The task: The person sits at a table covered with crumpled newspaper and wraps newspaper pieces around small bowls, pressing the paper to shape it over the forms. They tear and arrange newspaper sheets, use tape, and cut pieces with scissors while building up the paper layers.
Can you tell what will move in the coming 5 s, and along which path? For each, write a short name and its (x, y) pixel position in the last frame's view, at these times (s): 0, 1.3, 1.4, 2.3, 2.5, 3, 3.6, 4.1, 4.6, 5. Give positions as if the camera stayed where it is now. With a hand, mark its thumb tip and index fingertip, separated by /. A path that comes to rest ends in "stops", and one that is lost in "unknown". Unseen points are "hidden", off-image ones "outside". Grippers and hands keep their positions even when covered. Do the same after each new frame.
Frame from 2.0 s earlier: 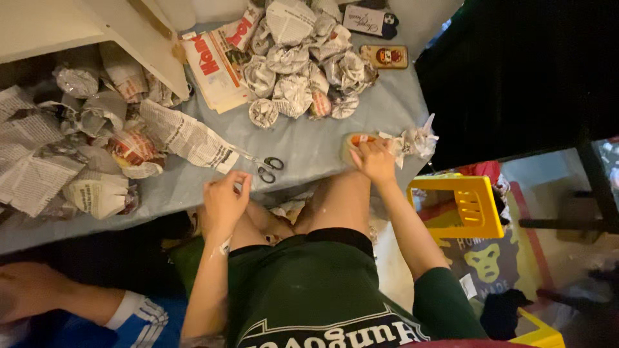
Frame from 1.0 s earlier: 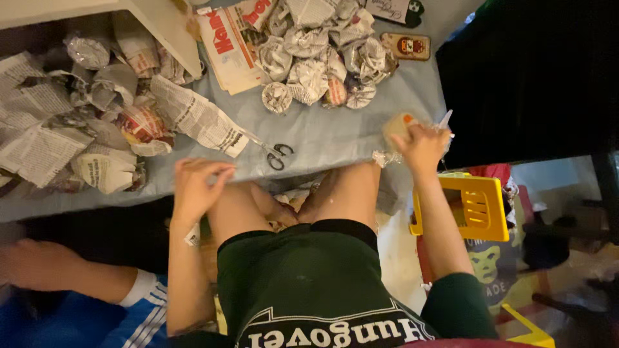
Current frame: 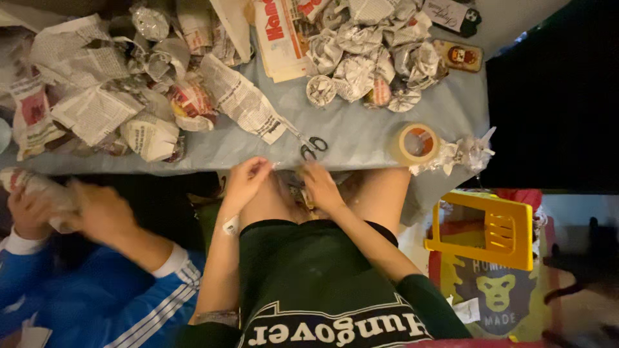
black-handled scissors: (307, 143) (315, 176) (316, 175) (314, 178) (310, 178) (308, 176) (309, 175) (308, 175) (312, 182) (306, 193)
piece of clear tape: hidden hidden hidden (250, 144) (220, 120) (158, 25) outside hidden hidden hidden
left hand: (270, 167)/(269, 165) (289, 155)/(270, 149) (289, 155)/(270, 150) (264, 148)/(244, 141) (235, 118)/(211, 112) (186, 31)/(139, 15) outside outside (318, 150)/(314, 143) (315, 141)/(313, 137)
right hand: (307, 184)/(299, 169) (314, 188)/(307, 176) (312, 185)/(307, 176) (305, 186)/(307, 182) (300, 187)/(303, 181) (298, 185)/(300, 180) (298, 183)/(300, 180) (296, 183)/(299, 179) (298, 189)/(301, 183) (293, 201)/(295, 193)

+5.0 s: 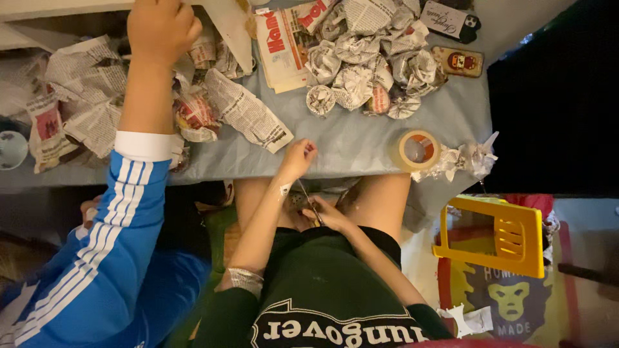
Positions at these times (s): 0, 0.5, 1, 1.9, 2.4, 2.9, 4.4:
black-handled scissors: (309, 200) (327, 175) (326, 174) (321, 180) (322, 193) (327, 189) (336, 170)
left hand: (318, 149)/(316, 145) (320, 148)/(317, 133) (289, 132)/(290, 129) outside (348, 149)/(339, 131) (347, 130)/(353, 126) (333, 135)/(330, 131)
right hand: (297, 209)/(299, 201) (315, 175)/(311, 178) (310, 181)/(314, 182) (308, 184)/(311, 185) (307, 194)/(310, 192) (310, 188)/(312, 188) (321, 167)/(322, 170)

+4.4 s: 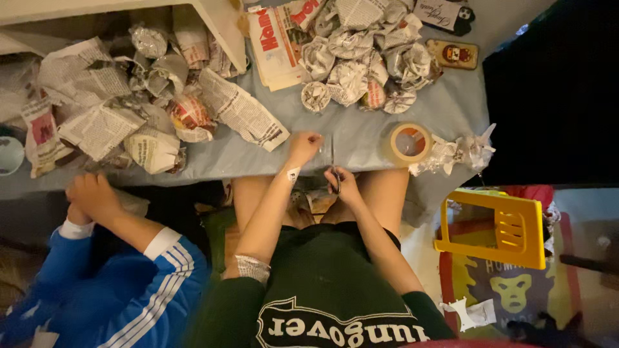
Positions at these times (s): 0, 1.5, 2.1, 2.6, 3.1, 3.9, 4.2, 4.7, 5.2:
black-handled scissors: (334, 166) (354, 183) (348, 175) (348, 165) (348, 164) (344, 172) (356, 175) (359, 186) (358, 182)
left hand: (330, 131)/(327, 127) (353, 127)/(351, 117) (350, 130)/(345, 112) (344, 128)/(336, 113) (326, 135)/(323, 127) (305, 169)/(301, 136) (341, 131)/(338, 111) (362, 136)/(360, 132) (361, 140)/(361, 123)
right hand: (318, 164)/(320, 167) (342, 182)/(340, 190) (337, 168)/(327, 175) (338, 154)/(328, 163) (331, 163)/(333, 168) (329, 173)/(330, 177) (342, 174)/(342, 177) (344, 183)/(344, 189) (349, 175)/(337, 186)

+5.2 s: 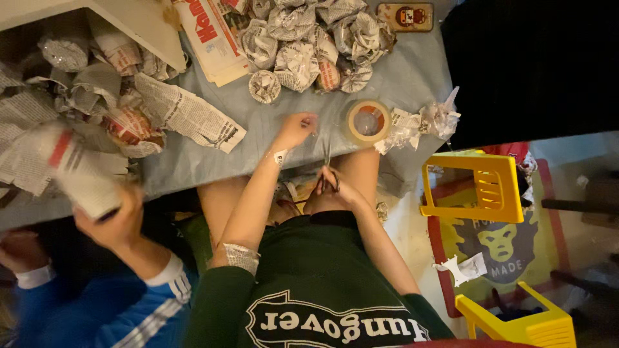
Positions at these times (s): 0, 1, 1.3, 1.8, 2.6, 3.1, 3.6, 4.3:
roll of clear packing tape: (367, 122) (367, 122) (367, 122) (367, 122) (367, 122) (360, 122) (354, 123) (386, 116)
black-handled scissors: (327, 164) (327, 152) (324, 154) (331, 155) (370, 144) (385, 105) (372, 103) (426, 106)
left hand: (325, 119)/(323, 101) (316, 116)/(314, 112) (301, 110)/(299, 109) (303, 167)/(298, 155) (303, 114)/(289, 88) (337, 117)/(337, 99) (327, 127)/(332, 99) (314, 133)/(316, 131)
right hand: (316, 159)/(308, 171) (307, 152)/(312, 156) (306, 155)/(313, 162) (314, 158)/(317, 159) (353, 142)/(362, 132) (369, 118)/(380, 104) (370, 112)/(370, 92) (406, 118)/(422, 109)

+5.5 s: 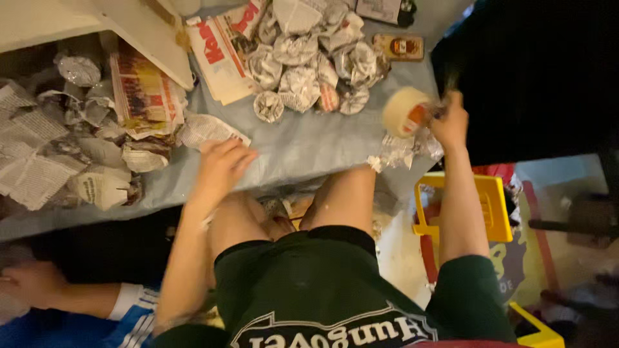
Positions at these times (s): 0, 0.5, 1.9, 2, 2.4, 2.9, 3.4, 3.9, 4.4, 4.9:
roll of clear packing tape: (406, 112) (402, 113) (392, 114) stops
black-handled scissors: (446, 99) (430, 101) (291, 190) (290, 190) (305, 187) (303, 187) (304, 187) (304, 186) (303, 187) (297, 192)
piece of clear tape: hidden hidden hidden (267, 176) (216, 182) (212, 190) (225, 201) (221, 189) hidden hidden
left hand: (260, 155)/(256, 151) (255, 138)/(251, 137) (267, 176)/(266, 169) (267, 176)/(265, 170) (218, 181)/(215, 177) (215, 192)/(211, 188) (223, 197)/(220, 193) (216, 190)/(213, 188) (210, 191)/(202, 183) (234, 162)/(225, 153)
right hand: (426, 110)/(446, 92) (414, 112)/(435, 108) (283, 202)/(286, 204) (283, 202)/(288, 207) (297, 199)/(301, 201) (296, 200)/(301, 203) (297, 199)/(300, 200) (297, 198)/(302, 201) (296, 199)/(301, 202) (288, 203)/(294, 205)

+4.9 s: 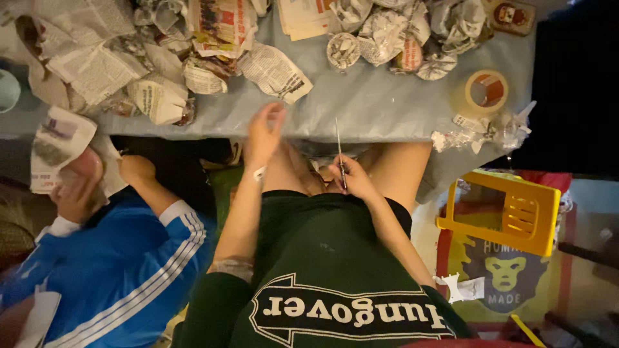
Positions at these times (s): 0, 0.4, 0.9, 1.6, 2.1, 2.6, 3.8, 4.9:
black-handled scissors: (341, 158) (337, 167) (360, 156) (355, 154) (351, 154) (372, 152) (377, 158) (370, 165)
left hand: (285, 112)/(278, 100) (343, 125)/(350, 112) (335, 125)/(341, 107) (329, 125)/(329, 113) (329, 127)/(326, 124) (342, 142)/(340, 136) (366, 145)/(367, 139) (376, 139)/(386, 130)
right hand: (330, 167)/(335, 170) (326, 176)/(331, 176) (348, 165)/(346, 165) (345, 161)/(347, 167) (340, 164)/(342, 170) (361, 160)/(362, 166) (363, 164)/(366, 170) (357, 171)/(359, 176)

